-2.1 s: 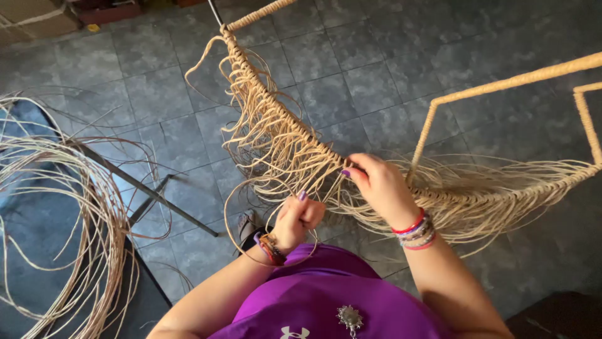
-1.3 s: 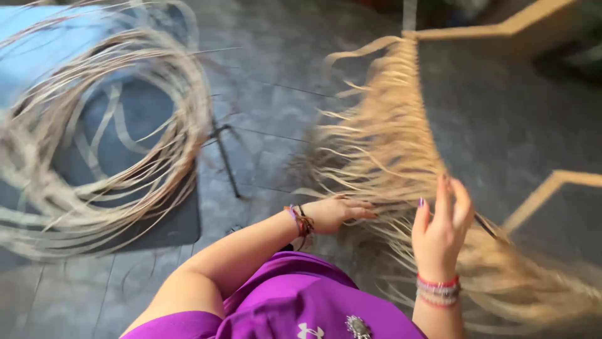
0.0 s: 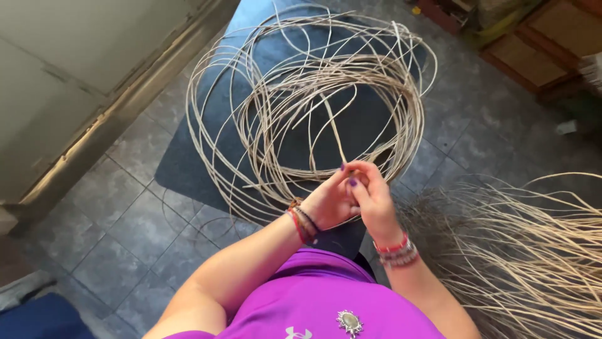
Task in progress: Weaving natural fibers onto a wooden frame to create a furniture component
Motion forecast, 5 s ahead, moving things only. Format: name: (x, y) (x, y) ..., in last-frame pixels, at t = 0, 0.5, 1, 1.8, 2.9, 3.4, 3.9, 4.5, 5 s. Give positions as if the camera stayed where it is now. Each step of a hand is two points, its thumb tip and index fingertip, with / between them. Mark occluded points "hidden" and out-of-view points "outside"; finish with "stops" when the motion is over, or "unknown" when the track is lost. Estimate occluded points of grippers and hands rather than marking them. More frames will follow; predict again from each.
thin tan fiber strand: (337, 139) (313, 91) (337, 139) (361, 146) (379, 166) (379, 166) (388, 184) (395, 186) (442, 282)
left hand: (346, 170)/(365, 178) (317, 91)/(331, 92) (298, 96)/(312, 103) (386, 153)/(399, 164) (405, 189)/(395, 204) (391, 173)/(398, 180) (388, 180)/(397, 186) (363, 141)/(373, 157) (441, 239)/(459, 244)
right hand: (355, 180)/(348, 165) (411, 201)/(411, 181) (400, 201)/(394, 211) (410, 192)/(401, 189) (426, 195)/(413, 194) (430, 212)/(415, 209) (427, 222)/(410, 221) (455, 266)/(440, 265) (458, 310)/(440, 302)

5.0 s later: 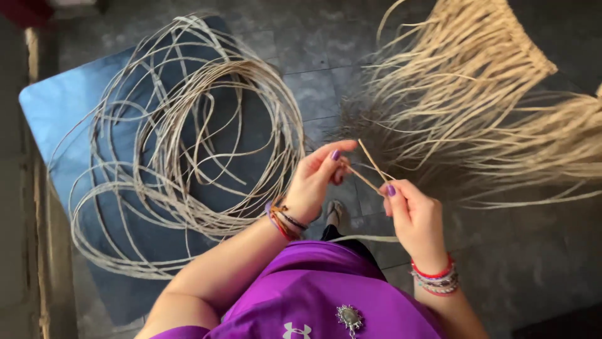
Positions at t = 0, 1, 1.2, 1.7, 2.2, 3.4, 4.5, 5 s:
curved frame with fiber fringe: (499, 89) (499, 89) (499, 89) (499, 89) (499, 89) (499, 89) (499, 89) (556, 105)
thin tan fiber strand: (367, 181) (515, 166) (534, 173) (544, 155) (523, 147) (547, 123) (540, 124) (519, 98)
left hand: (339, 154)/(353, 144) (455, 101)/(465, 102) (459, 105)/(448, 80) (483, 144)/(484, 144) (513, 150)/(516, 144) (514, 118)/(523, 114) (511, 127)/(518, 92) (513, 120)/(526, 85)
right hand: (393, 187)/(380, 194) (564, 218)/(557, 215) (580, 215)/(575, 213) outside/(599, 185) (539, 151)/(533, 149) (575, 136)/(567, 133) (595, 131)/(585, 126) (545, 80)/(541, 79)

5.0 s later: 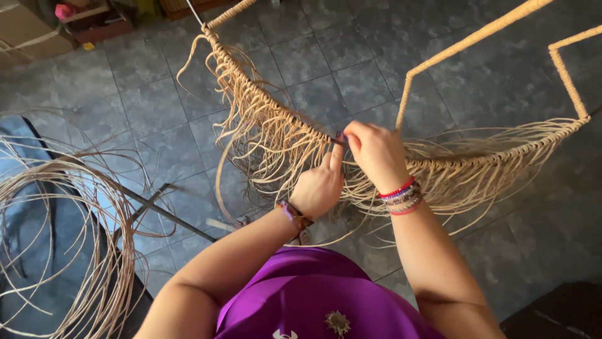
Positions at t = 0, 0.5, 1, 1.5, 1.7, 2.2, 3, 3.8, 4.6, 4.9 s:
thin tan fiber strand: (334, 155) (347, 183) (353, 167) (355, 180) (345, 161) (343, 157) (339, 161) (338, 160) (349, 164) (341, 161)
left hand: (340, 176)/(339, 139) (354, 224)/(351, 229) (352, 141)/(350, 127) (341, 180)/(352, 167) (278, 141)/(276, 147) (306, 129)/(306, 132) (327, 145)/(329, 140) (262, 122)/(263, 123) (339, 170)/(351, 147) (335, 121)/(354, 134)
right hand: (350, 135)/(347, 133) (357, 183)/(342, 175) (368, 167)/(370, 158) (361, 174)/(357, 173) (364, 166)/(355, 163) (354, 169)/(342, 169) (352, 171)/(340, 166) (360, 173)/(350, 165) (364, 177)/(354, 165) (352, 180)/(340, 181)

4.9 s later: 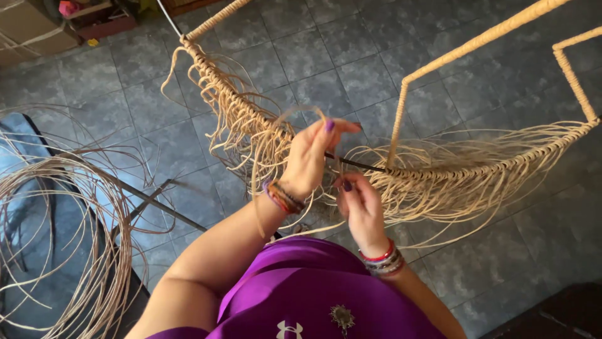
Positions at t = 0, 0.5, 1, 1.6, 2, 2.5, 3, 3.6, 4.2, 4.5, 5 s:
curved frame with fiber fringe: (372, 168) (372, 168) (372, 168) (372, 168) (349, 183) (335, 168) (340, 149) outside stops
thin tan fiber strand: (336, 165) (334, 165) (336, 165) (313, 190) (286, 193) (300, 190) hidden hidden hidden hidden hidden
left hand: (328, 125)/(349, 138) (315, 84)/(310, 110) (304, 67)/(306, 92) (315, 197)/(304, 227) (292, 196)/(283, 221) (306, 213)/(298, 231) (288, 185)/(305, 188) (113, 277)/(127, 258) outside outside outside
right hand: (348, 184)/(336, 185) (345, 193)/(334, 196) (349, 204)/(339, 208) (329, 214)/(323, 210) (335, 178)/(336, 170) (327, 166)/(331, 161) (331, 144)/(344, 148) (165, 277)/(145, 273) (22, 317)/outside outside outside

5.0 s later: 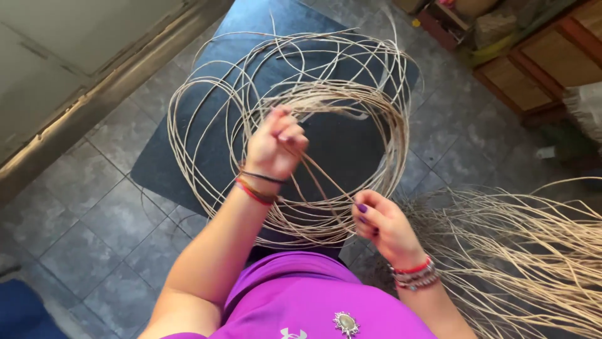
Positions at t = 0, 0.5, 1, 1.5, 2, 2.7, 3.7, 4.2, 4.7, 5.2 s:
thin tan fiber strand: (315, 165) (315, 158) (304, 189) (317, 213) (320, 237) (362, 302) outside outside outside outside
left hand: (278, 107)/(284, 110) (329, 159)/(347, 162) (295, 139)/(303, 150) (308, 145)/(315, 155) (334, 218)/(332, 236) (367, 285)/(380, 313) outside outside outside outside
right hand: (359, 207)/(357, 203) (334, 204)/(338, 179) (329, 254)/(326, 251) (334, 280)/(331, 272) (329, 292)/(323, 286) (343, 318)/(326, 329) outside outside outside outside

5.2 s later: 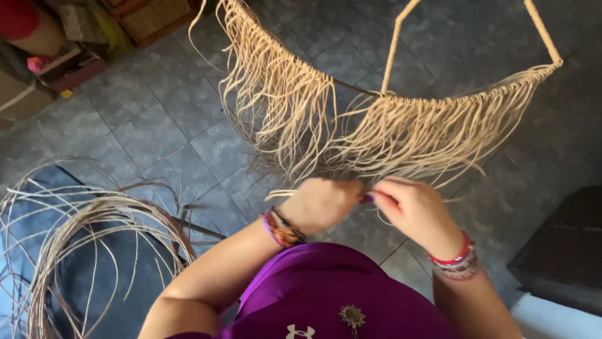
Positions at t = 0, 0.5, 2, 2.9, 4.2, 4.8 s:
thin tan fiber strand: (364, 196) (346, 161) (338, 134) (335, 103) (357, 113) (354, 114)
left hand: (353, 204)/(363, 191) (346, 183)/(349, 151) (289, 128)/(294, 124) (343, 115)/(338, 112) (360, 94)/(360, 79) (344, 107)/(341, 108)
right hand: (375, 197)/(371, 194) (352, 173)/(351, 172) (395, 149)/(391, 147) (355, 91)/(347, 82) (385, 114)/(378, 102) (362, 122)/(356, 126)

